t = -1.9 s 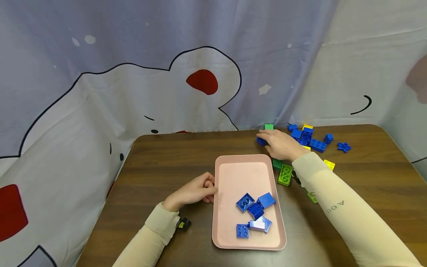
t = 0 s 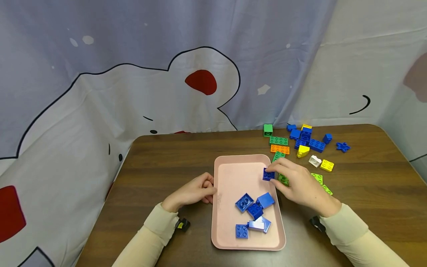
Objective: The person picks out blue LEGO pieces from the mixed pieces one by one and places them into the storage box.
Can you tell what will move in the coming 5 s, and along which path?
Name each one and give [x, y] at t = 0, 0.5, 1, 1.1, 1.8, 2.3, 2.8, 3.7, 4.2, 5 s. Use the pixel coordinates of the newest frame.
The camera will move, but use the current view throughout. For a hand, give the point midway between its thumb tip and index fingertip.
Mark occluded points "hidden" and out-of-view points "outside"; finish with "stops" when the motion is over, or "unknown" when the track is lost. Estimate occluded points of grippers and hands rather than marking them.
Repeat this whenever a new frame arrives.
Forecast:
small blue square brick: [268, 174] [261, 188] [252, 186] stops
blue star-shaped piece: [343, 147] [343, 147] [343, 147] [343, 147] [343, 147] [343, 147] [343, 147] [341, 147] [341, 154] [337, 159]
right hand: [265, 175] [259, 188] [252, 197] [253, 196] [262, 189] [274, 177] [300, 165] [329, 145] [332, 152] [326, 160]

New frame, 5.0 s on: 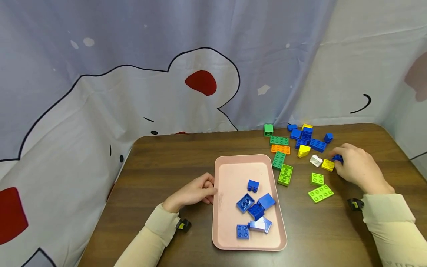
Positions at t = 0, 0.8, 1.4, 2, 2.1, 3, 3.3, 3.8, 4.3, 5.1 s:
blue star-shaped piece: [338, 159] [288, 178] [263, 207] hidden hidden [271, 216] stops
right hand: [327, 159] [280, 179] [260, 211] [255, 219] [254, 219] [264, 205] [275, 190] [296, 158] [308, 138] [322, 141]

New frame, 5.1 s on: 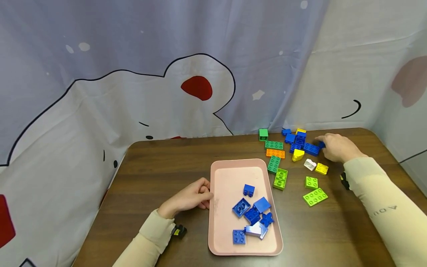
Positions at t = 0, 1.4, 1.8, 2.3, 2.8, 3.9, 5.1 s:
small narrow blue brick: [322, 145] [311, 160] [289, 171] [268, 188] [253, 195] [248, 207] [248, 207]
right hand: [316, 144] [303, 160] [281, 171] [261, 188] [251, 200] [247, 198] [295, 155]

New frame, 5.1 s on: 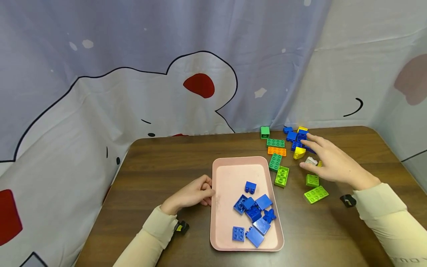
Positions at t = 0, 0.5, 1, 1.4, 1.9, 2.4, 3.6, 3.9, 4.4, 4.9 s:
long blue brick: [313, 147] [313, 147] [313, 147] [313, 146] [316, 144] [298, 154] [254, 189] [252, 192] stops
right hand: [296, 153] [309, 145] [309, 145] [306, 145] [308, 144] [293, 154] [247, 187] stops

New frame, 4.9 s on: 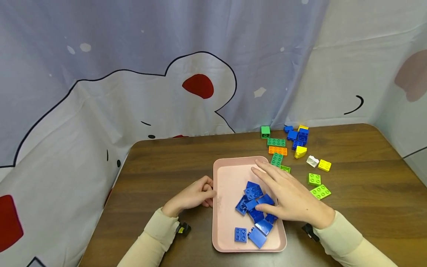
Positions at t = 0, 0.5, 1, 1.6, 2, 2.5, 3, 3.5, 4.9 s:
blue studded brick: [303, 135] [303, 135] [303, 135] [302, 137] [305, 138] [319, 145] [326, 144] [299, 150] [268, 174]
right hand: [251, 187] [256, 179] [283, 150] [291, 136] [299, 137] [315, 143] [318, 143] [293, 150] [261, 173]

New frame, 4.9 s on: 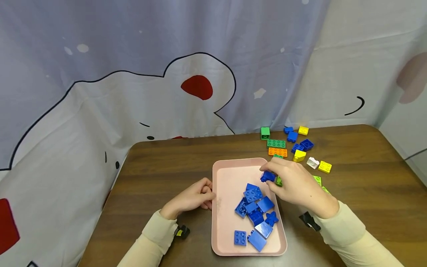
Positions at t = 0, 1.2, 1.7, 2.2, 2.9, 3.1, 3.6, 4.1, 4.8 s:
right hand: [261, 175] [258, 179] [280, 167] [291, 154] [300, 145] [300, 145] [300, 146] [303, 147] [299, 148]

